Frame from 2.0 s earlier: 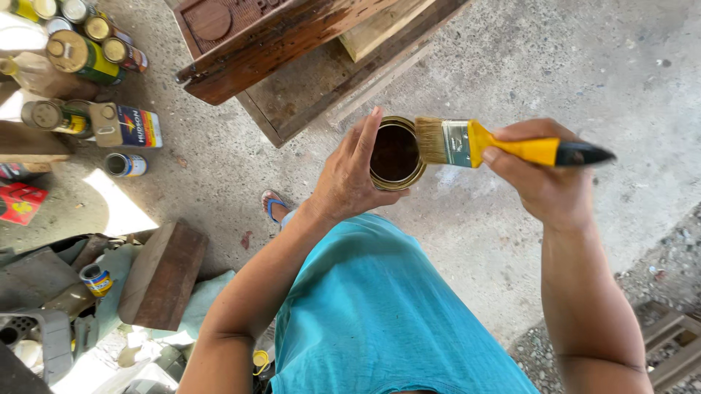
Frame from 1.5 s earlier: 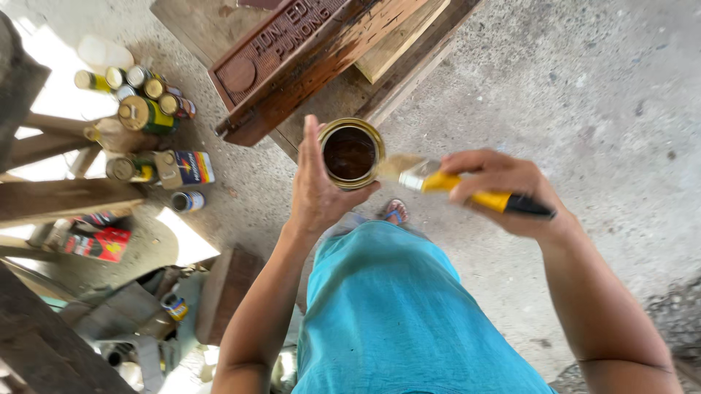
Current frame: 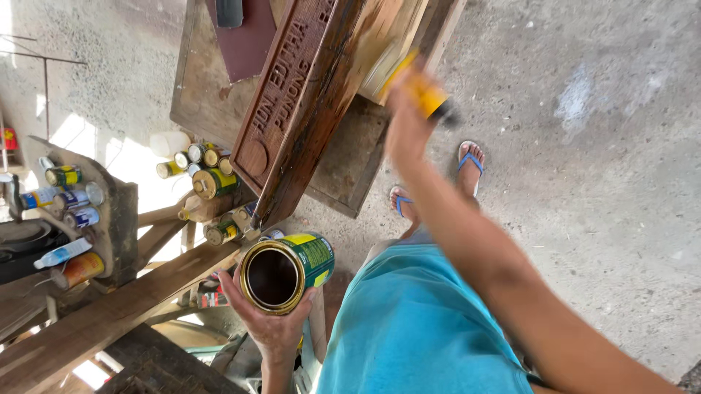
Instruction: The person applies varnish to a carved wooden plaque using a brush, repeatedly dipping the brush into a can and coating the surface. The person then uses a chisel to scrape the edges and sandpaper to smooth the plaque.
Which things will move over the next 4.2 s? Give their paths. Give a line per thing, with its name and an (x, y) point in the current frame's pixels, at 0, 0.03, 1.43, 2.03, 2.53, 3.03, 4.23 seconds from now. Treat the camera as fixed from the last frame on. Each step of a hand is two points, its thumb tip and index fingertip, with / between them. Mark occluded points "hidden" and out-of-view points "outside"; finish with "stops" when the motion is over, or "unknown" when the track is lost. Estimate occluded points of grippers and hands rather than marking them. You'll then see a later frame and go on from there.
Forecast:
green and yellow varnish can: (287, 271) (287, 271) (297, 266) (293, 267) (294, 265) (302, 259) (331, 241)
yellow-handled paintbrush: (407, 83) (381, 116) (382, 133) (373, 136) (374, 112) (457, 8) (411, 73)
left hand: (313, 293)/(218, 273) (313, 292)/(219, 273) (320, 291)/(232, 267) (318, 290)/(231, 269) (318, 289)/(231, 269) (328, 283)/(241, 259) (359, 263)/(266, 240)
right hand: (373, 114)/(383, 100) (365, 129)/(375, 114) (385, 122)/(391, 112) (363, 136)/(370, 126) (377, 86)/(386, 74) (434, 15)/(441, 7) (407, 72)/(413, 70)

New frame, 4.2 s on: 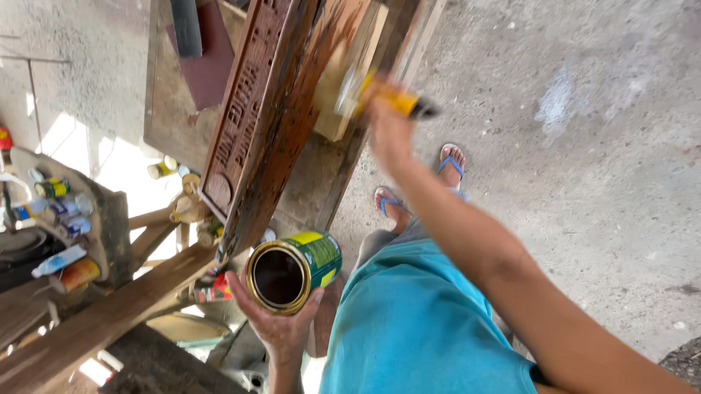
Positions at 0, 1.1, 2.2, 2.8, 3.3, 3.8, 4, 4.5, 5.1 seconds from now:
green and yellow varnish can: (292, 271) (273, 284) (279, 283) (354, 214) (460, 165) (460, 158) (463, 150) (427, 151) (292, 218)
yellow-handled paintbrush: (376, 96) (348, 147) outside (440, 113) (478, 161) (600, 49) (630, 35) (569, 155) (388, 50)
left hand: (320, 292)/(229, 275) (299, 306)/(216, 287) (308, 298)/(224, 285) (393, 226)/(311, 206) (502, 184)/(431, 138) (512, 179)/(405, 141) (510, 174)/(405, 131) (477, 175)/(354, 138) (332, 237)/(219, 220)
right hand: (372, 96)/(378, 93) (342, 146)/(349, 133) (346, 10)/(352, 5) (450, 125)/(440, 97) (472, 174)/(451, 158) (581, 71)/(580, 42) (611, 62)/(620, 33) (605, 179)/(580, 178) (384, 52)/(400, 28)

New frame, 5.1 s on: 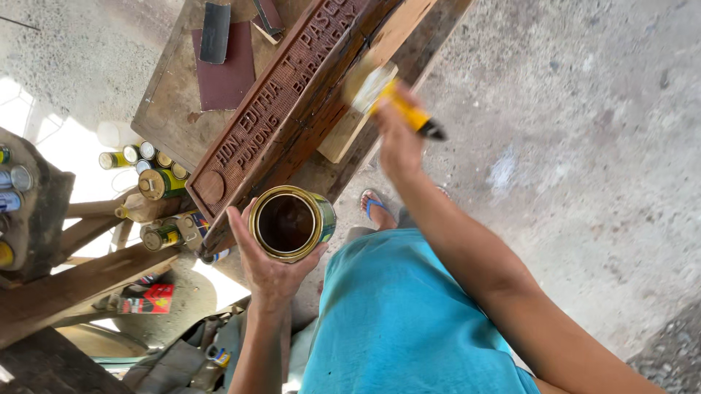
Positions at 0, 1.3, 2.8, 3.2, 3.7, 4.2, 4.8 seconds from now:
green and yellow varnish can: (291, 222) (271, 216) (300, 206) (300, 205) (298, 208) (284, 225) (317, 213)
yellow-handled paintbrush: (392, 100) (419, 83) (417, 98) (395, 123) (453, 26) (337, 129) outside
left hand: (322, 246)/(225, 212) (297, 253)/(192, 208) (324, 243)/(224, 191) (325, 243)/(225, 193) (324, 242)/(229, 195) (318, 248)/(221, 213) (352, 233)/(273, 203)
right hand: (390, 101)/(404, 85) (410, 72)/(413, 79) (418, 83)/(425, 74) (397, 109)/(404, 100) (423, 60)/(436, 48) (340, 117)/(346, 101) outside

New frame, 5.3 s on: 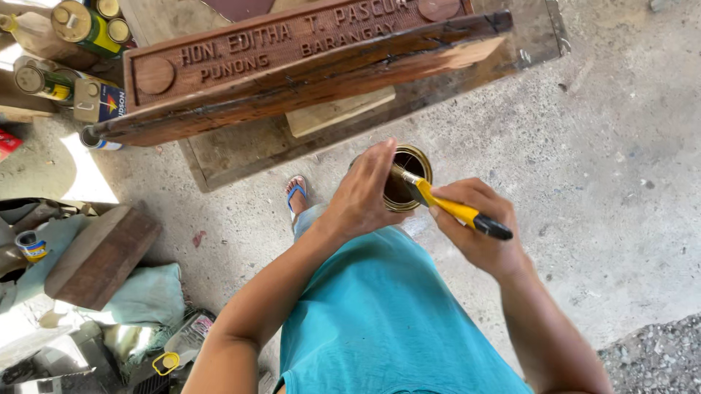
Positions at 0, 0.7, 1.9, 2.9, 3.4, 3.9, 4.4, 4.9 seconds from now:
green and yellow varnish can: (403, 178) (465, 183) (338, 146) (270, 140) (280, 146) (274, 151) (292, 148) (296, 155)
yellow-handled paintbrush: (444, 204) (563, 189) (472, 116) (427, 118) (469, 106) (446, 111) (446, 106) (483, 90)
left hand: (408, 211)/(391, 140) (461, 224)/(461, 140) (344, 191)/(304, 92) (272, 177)/(224, 72) (280, 187)/(236, 79) (275, 192)/(226, 89) (293, 190)/(244, 79) (295, 196)/(251, 94)
right hand: (435, 210)/(437, 193) (548, 193)/(558, 180) (465, 120)/(473, 117) (426, 111)/(437, 109) (452, 112)/(459, 111) (438, 103)/(448, 103) (427, 103)/(434, 102) (472, 84)/(478, 86)

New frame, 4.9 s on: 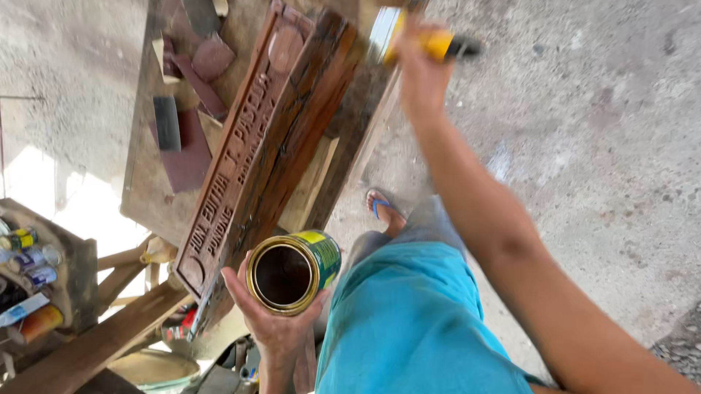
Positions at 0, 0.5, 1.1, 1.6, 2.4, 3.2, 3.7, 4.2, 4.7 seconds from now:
green and yellow varnish can: (292, 271) (300, 271) (302, 264) (292, 271) (356, 287) (360, 322) (344, 344) (353, 327) (373, 217)
yellow-handled paintbrush: (414, 39) (411, 66) (410, 41) (381, 23) (416, 42) (352, 85) (292, 175) (435, 40) (427, 179)
left hand: (322, 295)/(220, 273) (330, 292)/(228, 269) (334, 286)/(233, 262) (327, 287)/(230, 271) (387, 293)/(292, 332) (396, 320)/(311, 359) (384, 330)/(309, 371) (390, 315)/(318, 342) (427, 207)/(328, 233)
right hand: (398, 46)/(407, 40) (406, 58)/(414, 49) (397, 51)/(406, 41) (350, 88)/(354, 81) (415, 38)/(422, 26) (345, 93)/(341, 80) (290, 182)/(279, 183) (432, 50)/(430, 25) (437, 186)/(422, 172)

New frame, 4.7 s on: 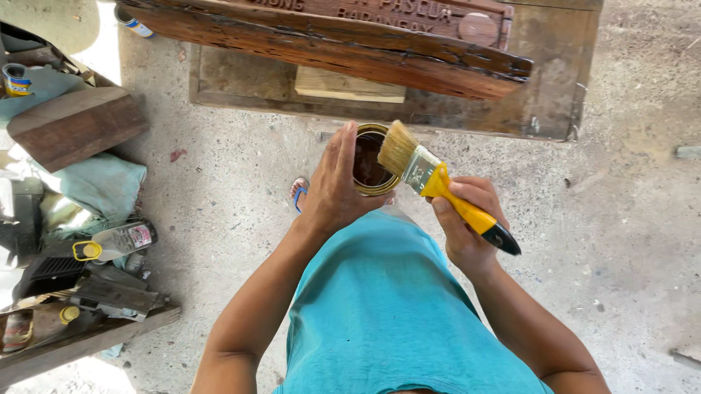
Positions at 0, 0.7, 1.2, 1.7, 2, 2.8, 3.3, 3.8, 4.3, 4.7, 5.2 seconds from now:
green and yellow varnish can: (371, 160) (490, 188) (543, 172) (590, 78) (597, 19) (588, 18) stops
yellow-handled paintbrush: (447, 188) (507, 182) (566, 164) (611, 64) (616, 2) (592, 24) stops
left hand: (391, 199)/(350, 125) (472, 225)/(487, 146) (513, 214)/(549, 132) (576, 122)/(574, 46) (584, 60)/outside (437, 234)/(406, 233) (462, 224)/(458, 224) (433, 217)/(431, 229) (485, 100)/(453, 94) (451, 90)/(425, 94) (458, 99)/(429, 103)
right hand: (437, 198)/(451, 183) (477, 187)/(483, 171) (552, 164)/(564, 151) (555, 234)/(561, 235) (551, 306)/(544, 308) (563, 175)/(557, 173) (593, 172)/(590, 172) (621, 171)/(615, 174) outside outside outside

